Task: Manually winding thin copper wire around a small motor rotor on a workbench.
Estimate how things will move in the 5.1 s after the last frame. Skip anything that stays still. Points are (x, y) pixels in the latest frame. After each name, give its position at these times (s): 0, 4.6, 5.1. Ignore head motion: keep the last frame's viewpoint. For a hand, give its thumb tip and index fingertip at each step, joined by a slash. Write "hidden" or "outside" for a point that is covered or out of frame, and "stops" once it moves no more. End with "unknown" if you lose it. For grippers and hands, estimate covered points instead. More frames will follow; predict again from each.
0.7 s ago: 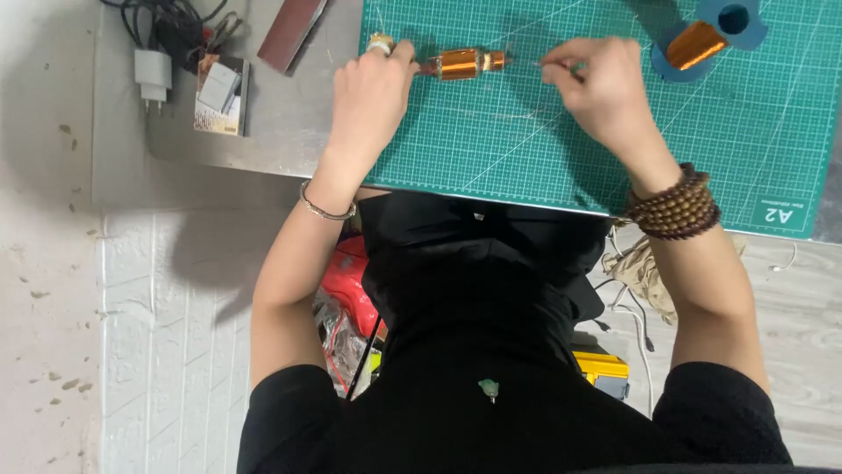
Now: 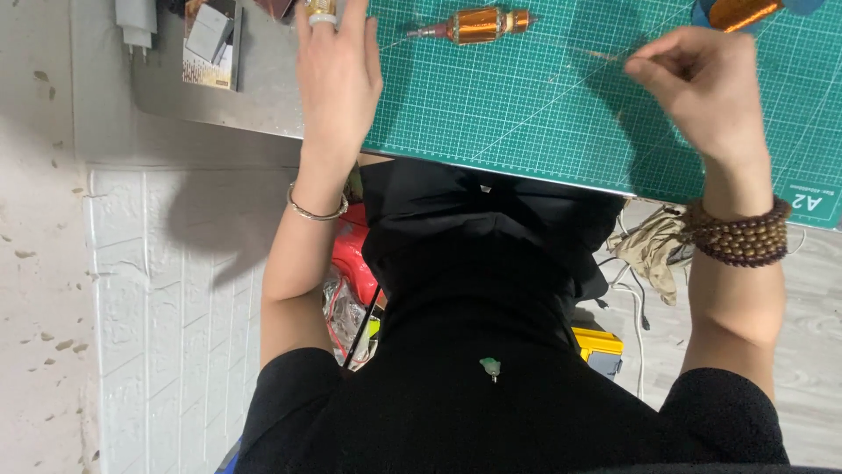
left hand: (360, 24)/outside (440, 86)/(430, 89) (441, 83)/(420, 76)

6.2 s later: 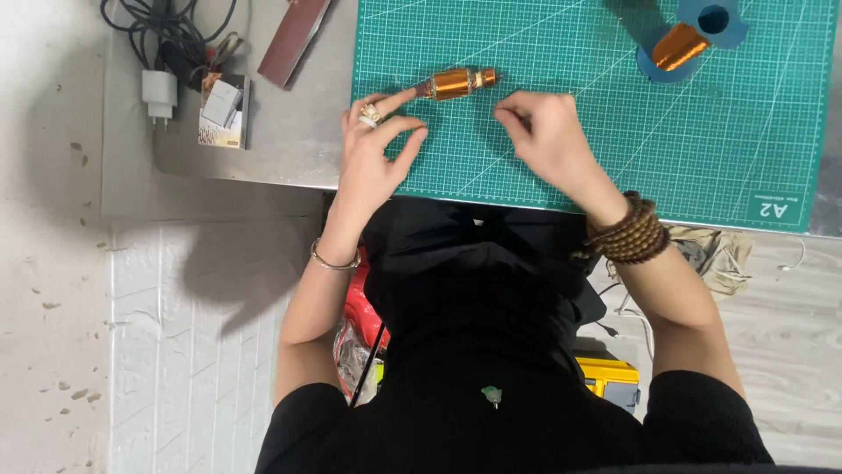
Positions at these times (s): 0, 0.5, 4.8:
left hand: (425, 129)/(425, 128) (409, 95)/(419, 81) unknown

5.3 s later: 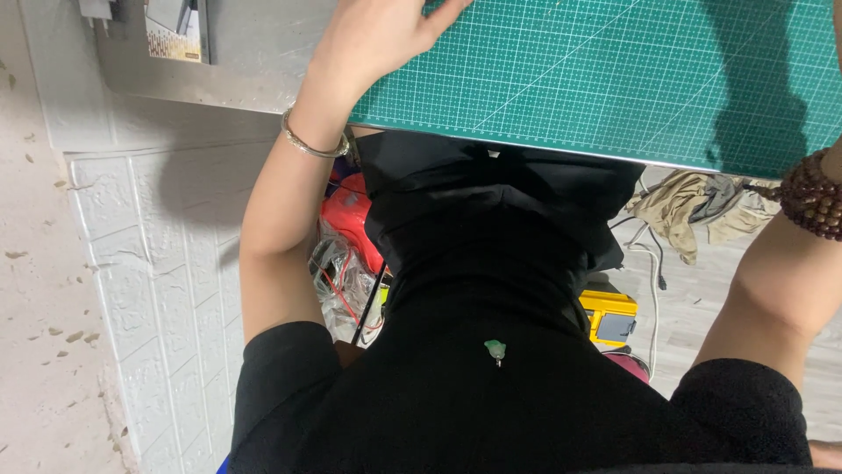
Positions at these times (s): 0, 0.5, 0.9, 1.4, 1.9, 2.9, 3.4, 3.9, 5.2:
copper-wound motor rotor: hidden outside outside outside (504, 39) (559, 85) (547, 96) (548, 101) outside

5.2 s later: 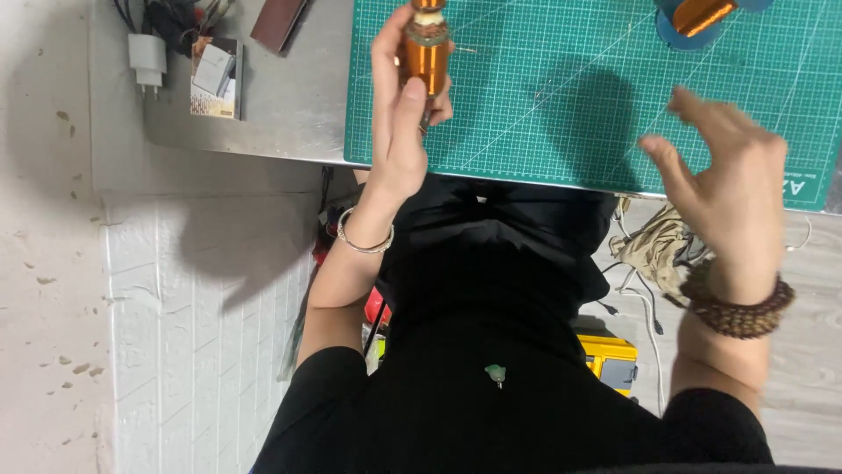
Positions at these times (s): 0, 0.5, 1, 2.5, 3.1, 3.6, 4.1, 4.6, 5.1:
copper-wound motor rotor: (425, 59) (489, 75) (518, 104) (343, 57) (284, 2) outside outside outside outside
length of thin copper wire: (480, 51) hidden hidden (574, 110) (612, 153) (553, 144) (605, 155) (655, 170) hidden
left hand: (416, 82)/(414, 16) (453, 91)/(459, 37) (473, 115)/(493, 78) (322, 60)/(330, 16) (261, 12)/outside outside outside outside (504, 40)/(526, 5)
right hand: (644, 137)/(664, 94) (538, 160)/(506, 159) (517, 81)/(587, 106) (738, 156)/(730, 165) (745, 219)/(737, 227) (736, 235)/(730, 252) (759, 249)/(749, 254) (812, 287)/(801, 297) (833, 307)/(817, 301)

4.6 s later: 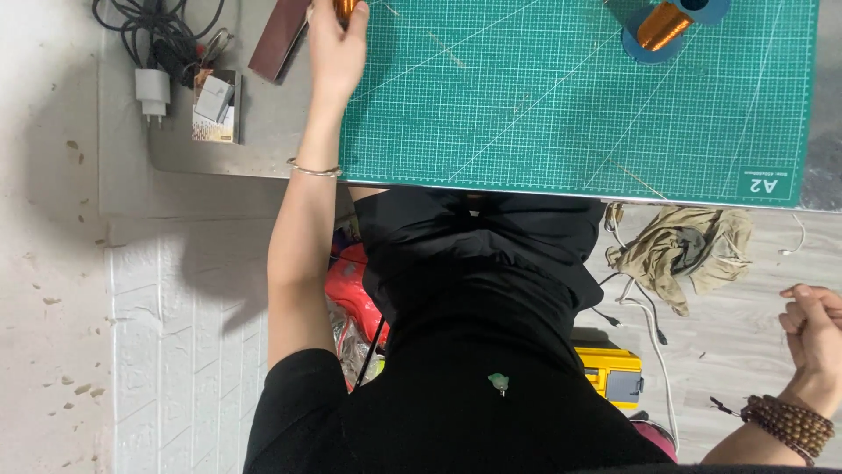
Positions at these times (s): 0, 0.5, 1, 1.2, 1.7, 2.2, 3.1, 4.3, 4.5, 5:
copper-wound motor rotor: (343, 8) (369, 29) stops
length of thin copper wire: (638, 180) hidden hidden hidden (594, 275) (544, 253) (485, 203) (493, 243) (477, 225) (494, 233)
left hand: (362, 3)/outside (475, 66)/(493, 35) (647, 271)/(659, 269) (619, 283)/(640, 259) (584, 277)/(561, 267) (494, 250)/(492, 252) (333, 186)/(314, 193) (478, 140)/(481, 150) (488, 161)/(493, 148) (509, 182)/(518, 173)
right hand: (799, 286)/(790, 297) (824, 306)/(809, 300) (677, 311)/(665, 298) (656, 307)/(645, 298) (609, 290)/(604, 276) (605, 262)/(598, 269) (662, 188)/(654, 191) (526, 180)/(520, 178) (527, 175)/(521, 175) (543, 166)/(552, 170)

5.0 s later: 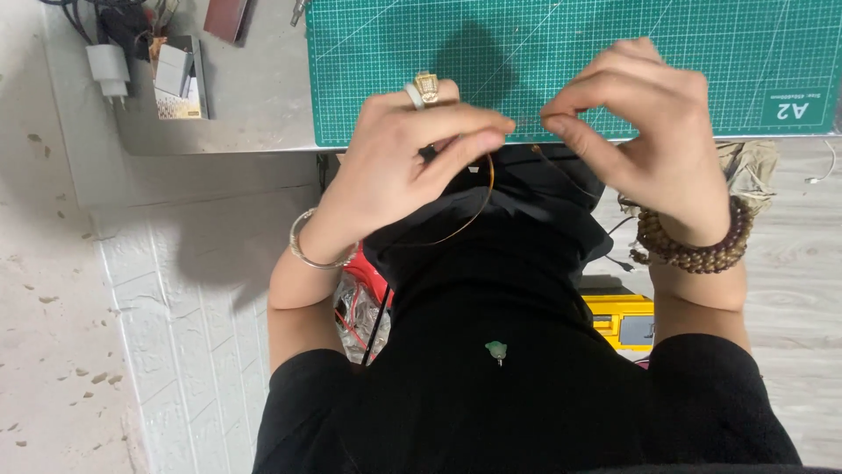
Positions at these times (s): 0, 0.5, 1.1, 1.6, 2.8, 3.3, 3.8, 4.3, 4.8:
length of thin copper wire: (488, 198) (517, 205) (531, 206) (538, 216) (487, 168) (465, 172) (550, 181) (552, 223) (566, 221)
left hand: (499, 138)/(510, 125) (512, 112)/(528, 118) (511, 89)/(535, 89) (495, 89)/(524, 105) (439, 111)/(455, 127) (412, 116)/(429, 132) (570, 140)/(587, 102) (568, 117)/(578, 111) (572, 132)/(571, 141)
right hand: (541, 113)/(551, 117) (559, 91)/(539, 83) (557, 86)/(560, 79) (529, 107)/(535, 115) (754, 45)/(759, 63) (790, 41)/(790, 53) (608, 124)/(613, 131) (610, 132)/(616, 127) (570, 78)/(568, 95)

